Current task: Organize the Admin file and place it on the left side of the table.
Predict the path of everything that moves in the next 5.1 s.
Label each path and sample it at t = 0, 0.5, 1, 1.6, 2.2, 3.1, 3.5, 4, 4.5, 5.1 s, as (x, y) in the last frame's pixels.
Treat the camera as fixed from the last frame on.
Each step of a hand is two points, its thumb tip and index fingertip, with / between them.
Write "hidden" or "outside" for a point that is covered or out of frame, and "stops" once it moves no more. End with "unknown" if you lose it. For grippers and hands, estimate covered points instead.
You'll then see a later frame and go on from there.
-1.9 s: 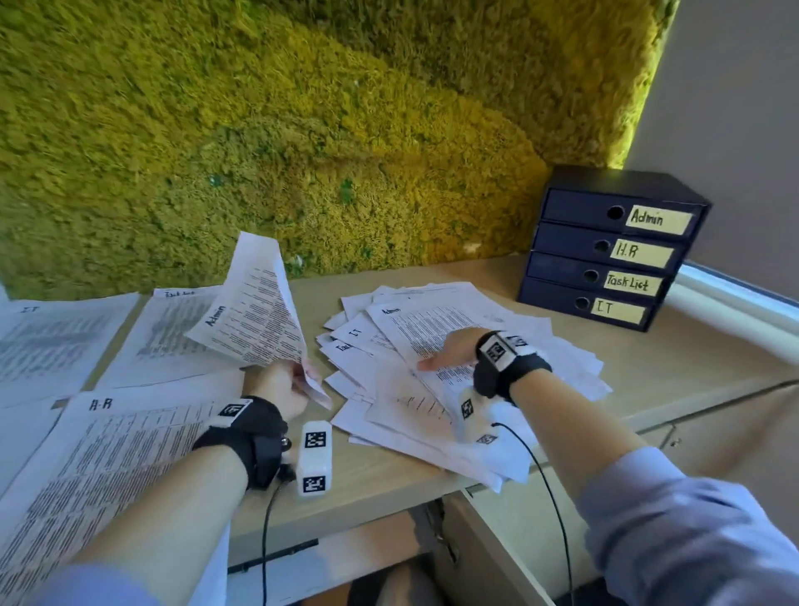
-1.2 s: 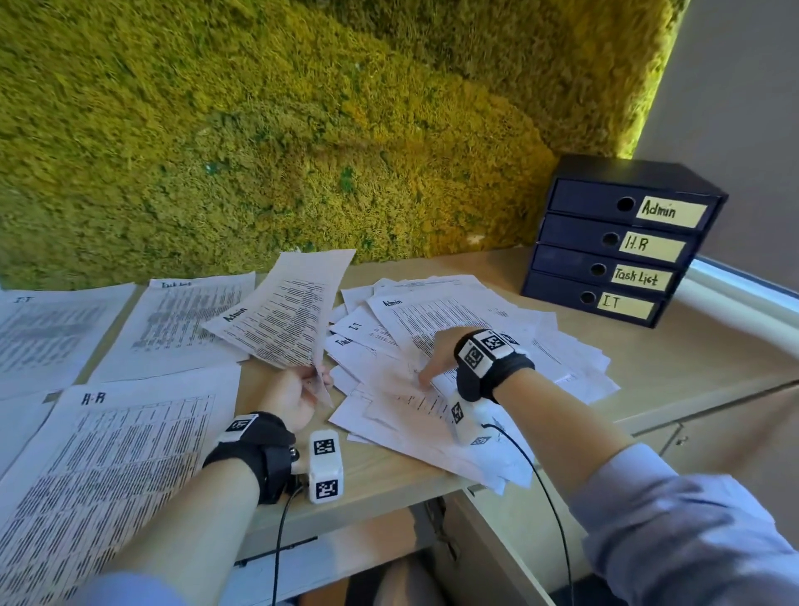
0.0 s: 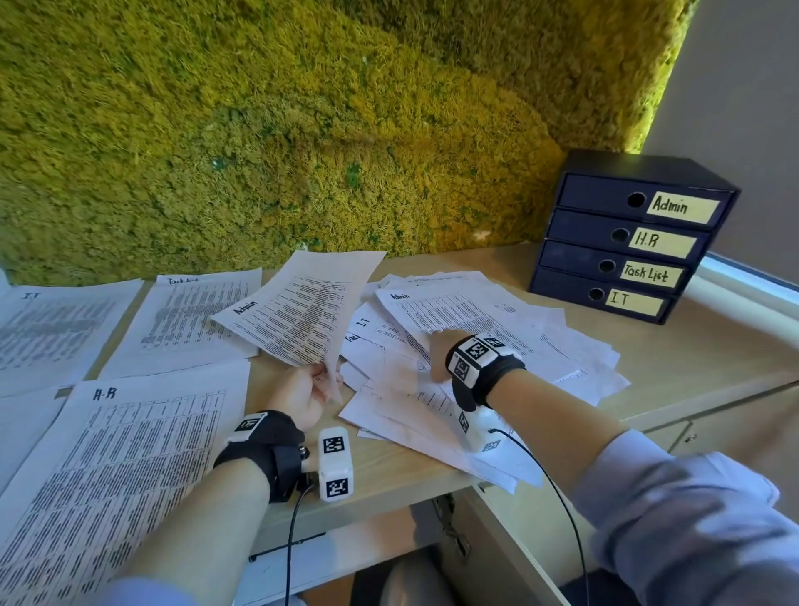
Admin paper sheets: (303, 312) (278, 315) (303, 318) (297, 323) (355, 328) (255, 167) (87, 299) (103, 289) (288, 241) (123, 348)
Admin paper sheet: (452, 319) (443, 321) (428, 328) (423, 330) (416, 217) hidden hidden hidden hidden hidden
left hand: (324, 365)/(330, 355) (328, 359)/(322, 357) (321, 366)/(327, 359) (315, 368)/(319, 361) (333, 385)/(333, 374) (186, 183)/(182, 176) outside (18, 369)/(36, 362) (159, 461)/(154, 392) (110, 367)/(90, 376)
right hand: (436, 377)/(441, 367) (488, 332)/(482, 285) (451, 351)/(467, 353) (433, 390)/(459, 378) (428, 279)/(430, 274) (306, 189)/(303, 170) (113, 288)/(150, 265) (193, 365)/(199, 365) (301, 285)/(297, 289) (178, 391)/(168, 391)

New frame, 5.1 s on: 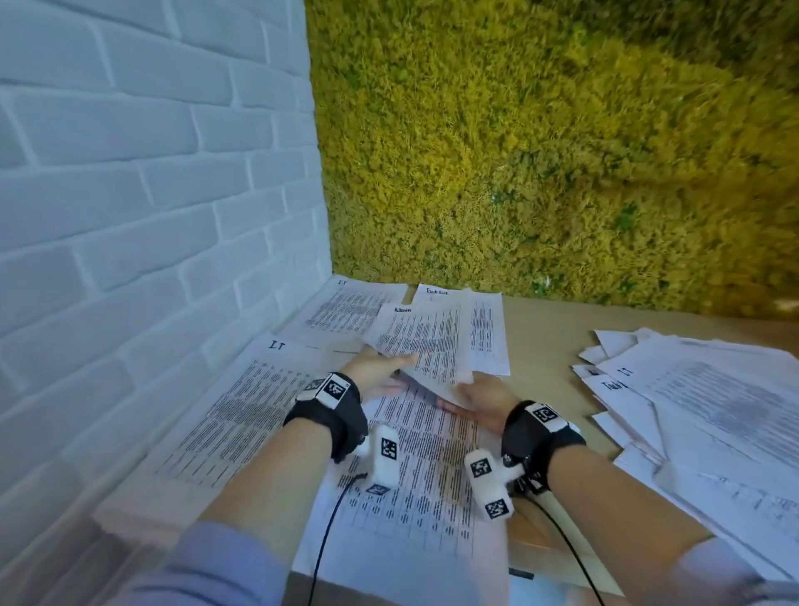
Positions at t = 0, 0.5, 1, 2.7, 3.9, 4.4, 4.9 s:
Admin paper sheets: (424, 340) (416, 319) (288, 209) (477, 329) stops
IT paper sheet: (346, 311) (346, 311) (346, 311) (358, 312) (320, 243) (345, 247) (359, 305)
left hand: (423, 353)/(395, 354) (363, 357)/(360, 352) (313, 299)/(309, 275) (343, 325)/(339, 329) (268, 242)/(262, 226) (343, 281)/(363, 265) (380, 343)/(371, 346)
right hand: (451, 386)/(444, 384) (461, 376)/(449, 380) (472, 368)/(457, 375) (474, 368)/(461, 362) (475, 366)/(469, 355) stops

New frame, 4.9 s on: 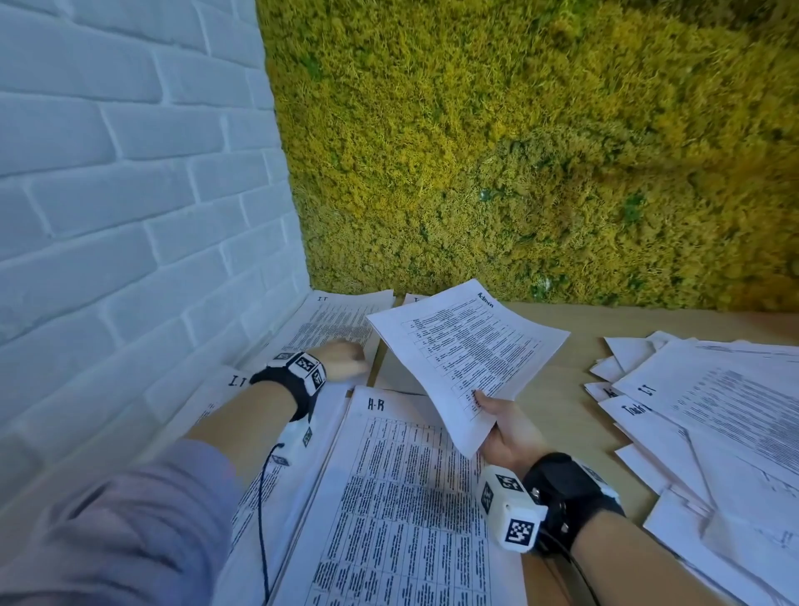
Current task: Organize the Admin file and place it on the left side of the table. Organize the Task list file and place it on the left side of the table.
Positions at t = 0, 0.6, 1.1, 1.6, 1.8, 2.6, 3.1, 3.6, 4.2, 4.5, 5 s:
Admin paper sheets: (468, 350) (465, 349) (471, 342) (445, 323) (389, 284) (323, 333) stops
IT paper sheet: (337, 325) (344, 309) (167, 333) (229, 492) (263, 448) (256, 439) (232, 551) (292, 501) stops
IT paper sheet: (737, 402) (737, 402) (737, 402) (737, 402) (737, 402) (737, 402) (737, 402) (791, 432) (644, 402) (553, 408) (548, 440)
Task list paper sheet: hidden hidden hidden hidden hidden hidden hidden hidden outside outside (644, 335)
left hand: (363, 369)/(354, 372) (342, 326)/(335, 322) (227, 349)/(253, 345) (291, 507)/(261, 489) (256, 464)/(266, 426) (273, 451)/(255, 437) (288, 505)/(266, 500) (681, 460)/(685, 466) (601, 405)/(602, 395) (499, 429)/(503, 421) (493, 411)/(505, 418)
right hand: (470, 393)/(465, 378) (472, 394)/(465, 376) (473, 391)/(456, 383) (450, 374)/(441, 379) (405, 339)/(401, 342) (315, 379)/(341, 351) (263, 534)/(272, 490) (768, 485)/(784, 445) (696, 445)/(680, 439) (792, 535)/(748, 462) (632, 424)/(620, 429)

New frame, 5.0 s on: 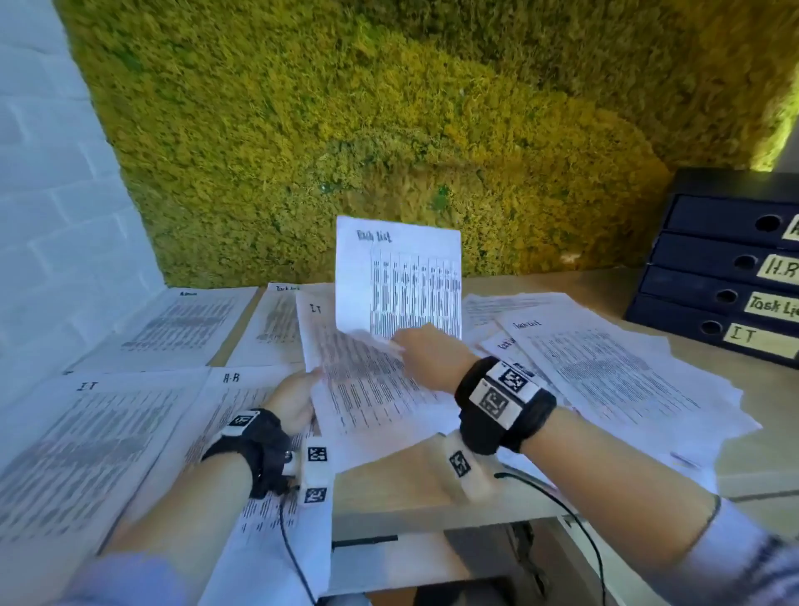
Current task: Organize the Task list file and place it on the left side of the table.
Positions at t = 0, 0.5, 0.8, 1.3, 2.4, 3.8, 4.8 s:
IT paper sheet: (368, 381) (360, 389) (182, 233) (185, 271) (35, 367) (148, 420) (148, 420)
Task list paper sheet: (402, 285) (323, 324) (305, 279) (257, 288) (290, 319) stops
Task list paper stack: hidden hidden hidden hidden hidden (548, 396) (413, 375)
left hand: (323, 365)/(338, 372) (327, 345)/(332, 337) (230, 276)/(222, 292) (178, 356)/(193, 357) outside (517, 352)/(510, 372) (356, 400)/(368, 392)
right hand: (408, 352)/(402, 358) (369, 348)/(366, 334) (373, 319)/(388, 330) (313, 325)/(312, 321) (192, 332)/(216, 353) (576, 363)/(567, 360) (537, 300)/(543, 326)

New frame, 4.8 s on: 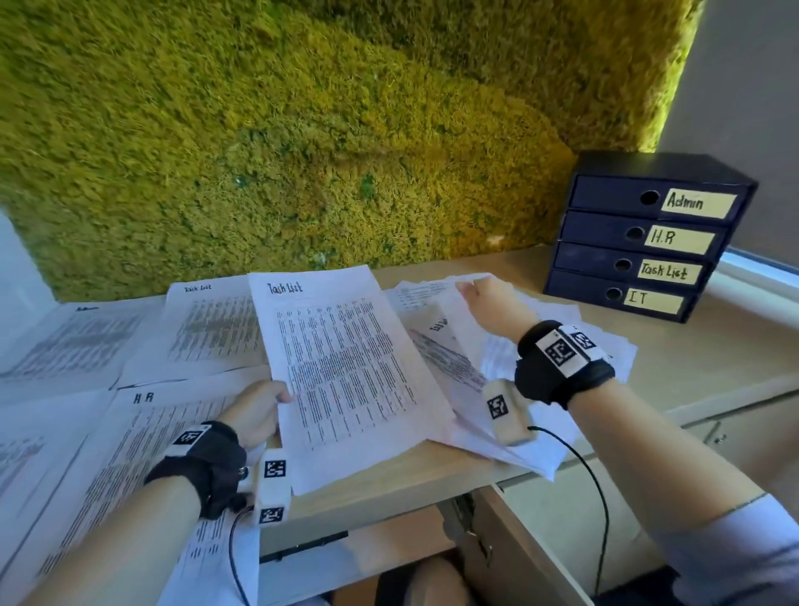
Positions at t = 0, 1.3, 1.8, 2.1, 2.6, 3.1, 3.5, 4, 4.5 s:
Task list paper stack: (347, 369) (351, 384) (357, 396) (359, 396) (353, 390) (358, 389) (354, 382) (350, 378) (344, 378)
left hand: (289, 402)/(301, 392) (291, 386)/(302, 368) (314, 371)/(317, 373) (292, 391)/(304, 382) (284, 377)/(293, 374) (290, 391)/(296, 377) (297, 375)/(303, 370) (291, 362)/(298, 363) (290, 365)/(301, 368)
right hand: (459, 282)/(468, 306) (467, 301)/(453, 305) (419, 350)/(386, 356) (464, 371)/(476, 359) (435, 307)/(456, 310) (414, 282)/(422, 288) (421, 376)/(447, 364) (440, 376)/(454, 362) (383, 292)/(386, 286)

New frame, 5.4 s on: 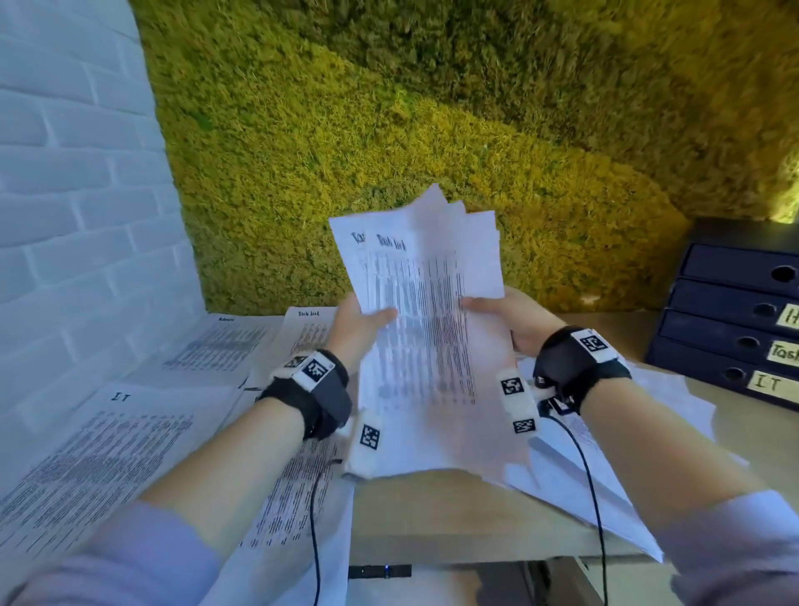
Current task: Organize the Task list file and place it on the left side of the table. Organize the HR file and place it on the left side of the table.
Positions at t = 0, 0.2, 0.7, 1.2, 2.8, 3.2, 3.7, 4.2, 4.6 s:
Task list paper stack: (428, 337) (395, 251) (294, 269) (269, 294) (329, 349) stops
Task list paper sheet: hidden hidden hidden hidden (594, 406) (602, 411) (455, 396) (282, 253) (174, 406)
left hand: (399, 299)/(373, 283) (362, 238)/(351, 209) (236, 206)/(212, 200) (188, 225)/(175, 232) (512, 397)/(508, 402) (518, 426)/(522, 427) (391, 372)/(400, 369) (236, 308)/(237, 315) (113, 352)/(113, 353)
right hand: (463, 303)/(458, 295) (455, 286)/(471, 267) (340, 237)/(343, 224) (287, 282)/(297, 270) (559, 441)/(580, 431) (561, 457)/(570, 444) (492, 384)/(491, 383) unknown

